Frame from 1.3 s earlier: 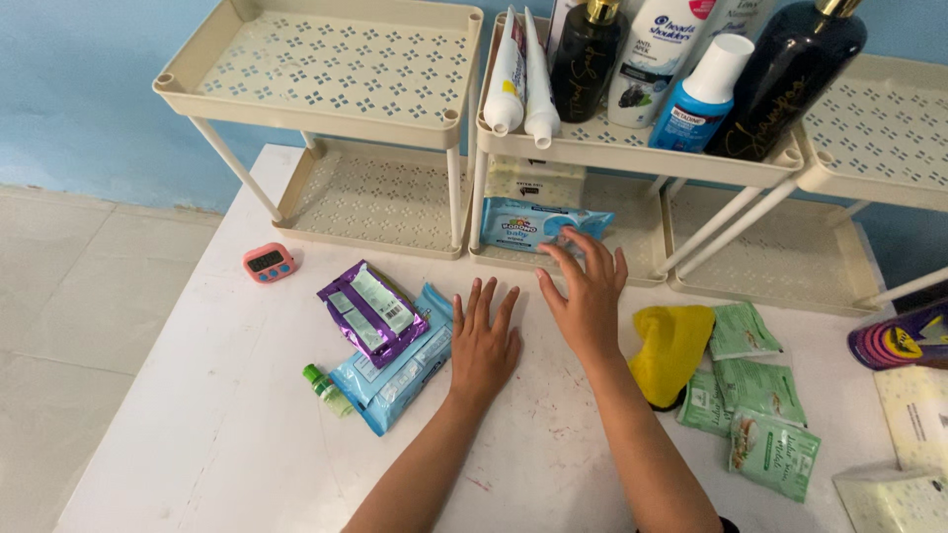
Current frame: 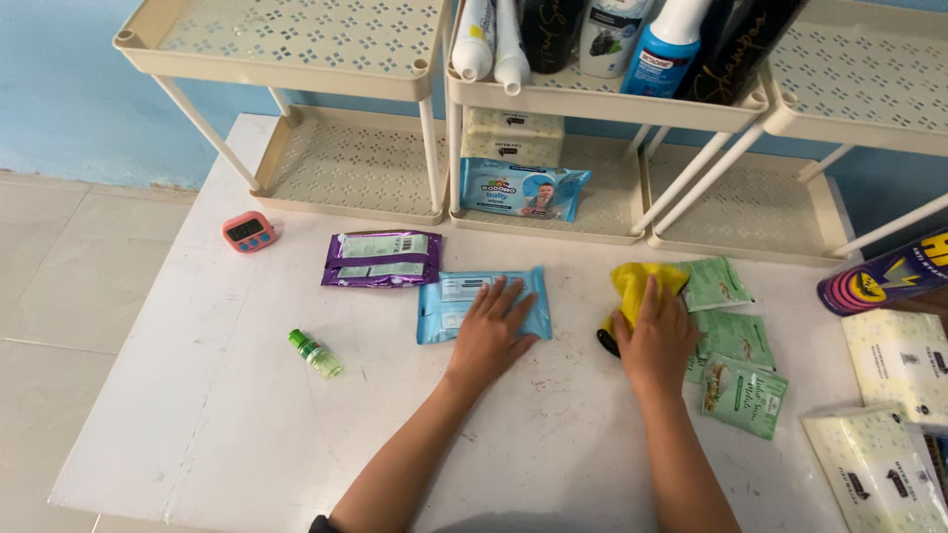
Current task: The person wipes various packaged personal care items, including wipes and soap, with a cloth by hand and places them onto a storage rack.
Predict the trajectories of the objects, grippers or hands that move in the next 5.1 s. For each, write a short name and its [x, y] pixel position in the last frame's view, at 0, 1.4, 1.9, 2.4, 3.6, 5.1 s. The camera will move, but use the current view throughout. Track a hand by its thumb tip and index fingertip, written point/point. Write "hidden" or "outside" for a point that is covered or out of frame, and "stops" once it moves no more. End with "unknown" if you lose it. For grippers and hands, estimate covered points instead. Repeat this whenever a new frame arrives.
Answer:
blue baby wipes pack: [483, 305] [578, 325] [571, 324] stops
yellow cloth with black trim: [643, 301] [570, 308] [624, 304] [596, 300] [560, 307] [599, 301]
left hand: [538, 337]/[534, 291] [538, 361]/[528, 287] [538, 364]/[524, 281] [538, 363]/[519, 272] [537, 363]/[516, 280] [539, 366]/[517, 283]
right hand: [616, 314]/[653, 275] [546, 334]/[551, 301] [618, 301]/[626, 279] [580, 305]/[583, 288] [537, 333]/[536, 301] [579, 309]/[582, 286]

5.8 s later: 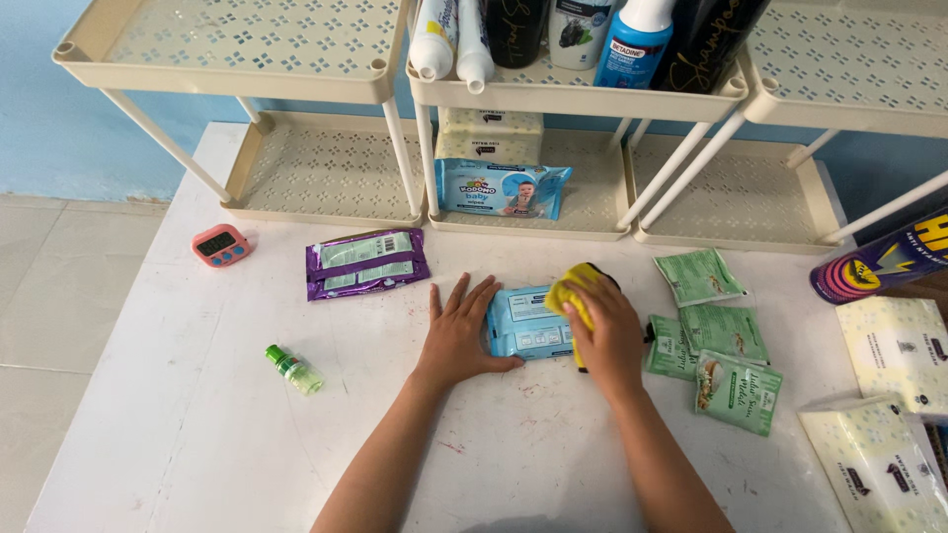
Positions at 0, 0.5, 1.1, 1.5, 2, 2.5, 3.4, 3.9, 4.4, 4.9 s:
blue baby wipes pack: [551, 320] [555, 316] [557, 316] [551, 319] [548, 319] [550, 319] [549, 309] [529, 311] [533, 310] [541, 311]
yellow cloth with black trim: [581, 298] [540, 306] [530, 309] [599, 290] [594, 296] [567, 304] [667, 301] [587, 295] [554, 299] [521, 313]
left hand: [522, 369]/[496, 285] [522, 368]/[496, 285] [521, 362]/[497, 282] [524, 366]/[497, 282] [523, 366]/[496, 283] [524, 365]/[496, 282] [504, 323]/[494, 319] [475, 296]/[462, 297] [524, 360]/[495, 286] [522, 370]/[489, 292]
right hand: [566, 304]/[567, 282] [523, 328]/[522, 299] [515, 335]/[513, 305] [584, 302]/[592, 276] [590, 298]/[593, 278] [554, 315]/[555, 287] [678, 306]/[680, 277] [578, 298]/[582, 272] [547, 315]/[543, 287] [515, 344]/[511, 309]

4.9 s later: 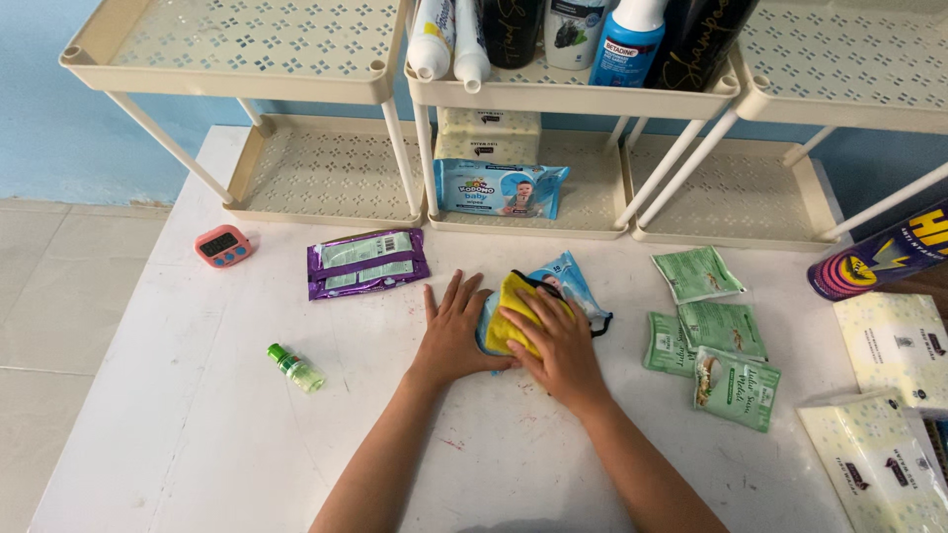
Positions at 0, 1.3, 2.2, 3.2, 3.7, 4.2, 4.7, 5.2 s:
blue baby wipes pack: [539, 308] [536, 306] [542, 309] [508, 250] [499, 191] [494, 198] [504, 201] [504, 201]
purple wipes pack: [367, 264] [367, 264] [367, 264] [367, 264] [367, 264] [367, 264] [366, 260] [467, 288]
yellow cloth with black trim: [520, 311] [549, 289] [580, 297] [626, 285] [626, 285] [626, 285] [626, 285] [599, 272]
left hand: [521, 367]/[489, 291] [524, 361]/[507, 284] [508, 326]/[526, 309] [486, 292]/[441, 243] [470, 284]/[437, 241] [468, 284]/[440, 241] [432, 280]/[406, 244] [494, 323]/[490, 281]
right hand: [514, 341]/[510, 306] [541, 316]/[539, 281] [560, 331]/[573, 289] [518, 262]/[525, 227] [488, 203]/[491, 170] [488, 200]/[484, 171] [502, 229]/[507, 194] [578, 292]/[586, 261]

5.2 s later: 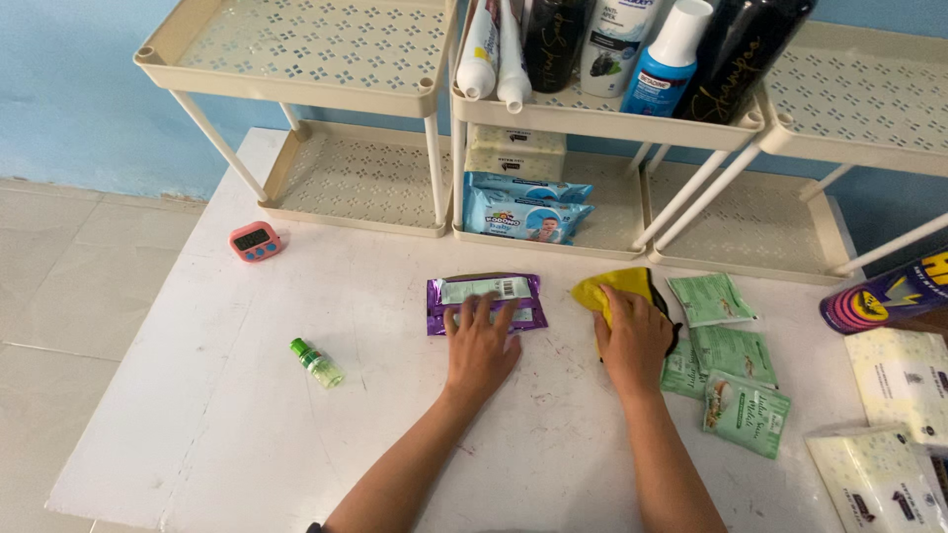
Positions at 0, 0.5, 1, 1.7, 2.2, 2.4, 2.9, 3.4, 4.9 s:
purple wipes pack: [486, 303] [552, 326] [561, 325] [556, 319] [553, 318] [553, 316] [553, 321] [562, 321] [560, 316]
yellow cloth with black trim: [619, 298] [557, 305] [613, 289] [602, 297] [575, 300] [603, 290] [581, 301] [544, 313] [597, 292]
left hand: [514, 340]/[512, 299] [539, 347]/[527, 304] [553, 371]/[517, 290] [547, 364]/[505, 285] [545, 362]/[507, 294] stops
right hand: [598, 316]/[608, 286] [545, 326]/[555, 293] [605, 306]/[615, 283] [597, 315]/[605, 290] [572, 324]/[576, 301] [600, 313]/[602, 282] [569, 318]/[570, 300] [527, 335]/[531, 310] [589, 311]/[600, 290]

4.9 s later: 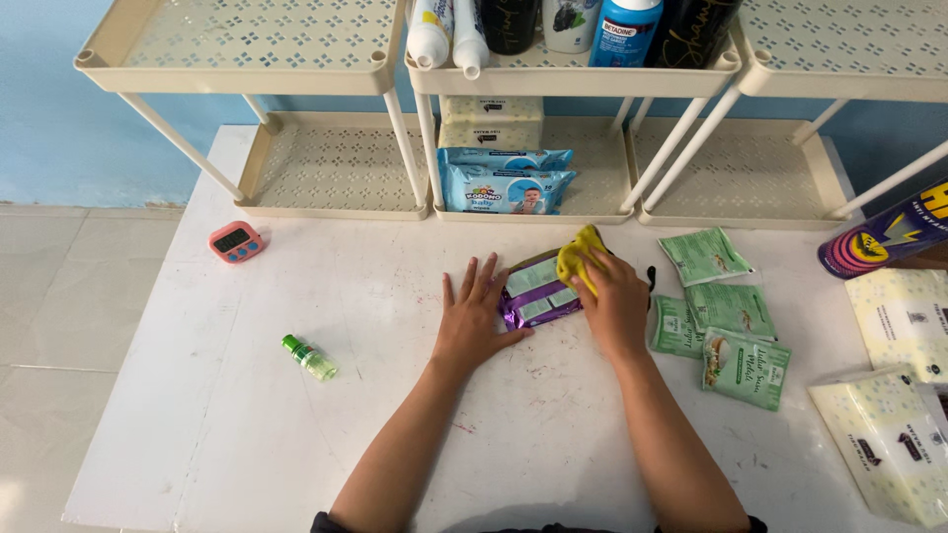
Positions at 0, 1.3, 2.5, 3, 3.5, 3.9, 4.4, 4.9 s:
purple wipes pack: [550, 287] [524, 302] [505, 275] [489, 200] [478, 190] [472, 186] [471, 170] [471, 167]
yellow cloth with black trim: [582, 259] [545, 268] [604, 288] stops
left hand: [529, 334]/[502, 271] [491, 295]/[484, 303] [482, 286]/[451, 253] [462, 231]/[459, 215] [464, 228]/[457, 205] [463, 228]/[454, 195] [467, 236]/[462, 186] [468, 236]/[465, 187]
right hand: [575, 279]/[584, 257] [543, 293]/[543, 265] [537, 281]/[543, 263] [500, 200]/[510, 187] [489, 199]/[503, 185] [481, 201]/[505, 174] [494, 186]/[504, 185] [494, 198]/[490, 180]

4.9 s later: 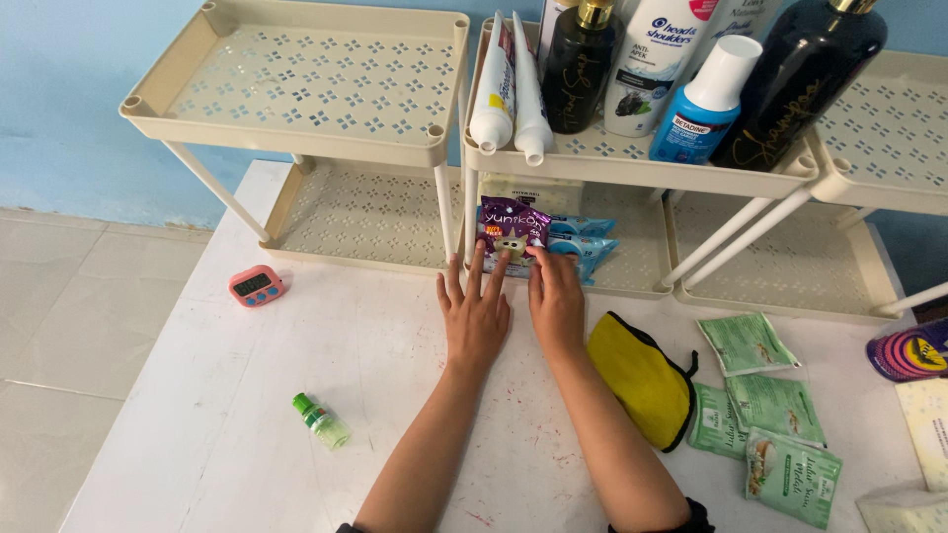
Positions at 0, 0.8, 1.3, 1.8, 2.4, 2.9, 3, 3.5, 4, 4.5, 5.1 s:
yellow cloth with black trim: [643, 379] [643, 379] [643, 379] [643, 379] [643, 379] [632, 377] [624, 371] [630, 344] [603, 338] [575, 342] [628, 332]
green sachet: [747, 342] [747, 342] [747, 342] [759, 344] [767, 335] [590, 328] [566, 328] [580, 346] [580, 348] [593, 337] [584, 345]
left hand: [500, 300]/[504, 252] [510, 300]/[519, 265] [601, 360]/[620, 335] [717, 375]/[729, 361] [713, 352]/[726, 336] [549, 319]/[554, 316] [528, 324]/[534, 324] [546, 360]/[535, 364] stops
right hand: [533, 268]/[532, 250] [580, 266]/[615, 233] [730, 368]/[735, 348] [780, 391]/[781, 382] [773, 387]/[773, 379] [616, 402]/[644, 350] [593, 401]/[619, 344] [617, 362]/[623, 326] [600, 358]/[601, 333] [566, 367]/[564, 333] [622, 355]/[626, 325]

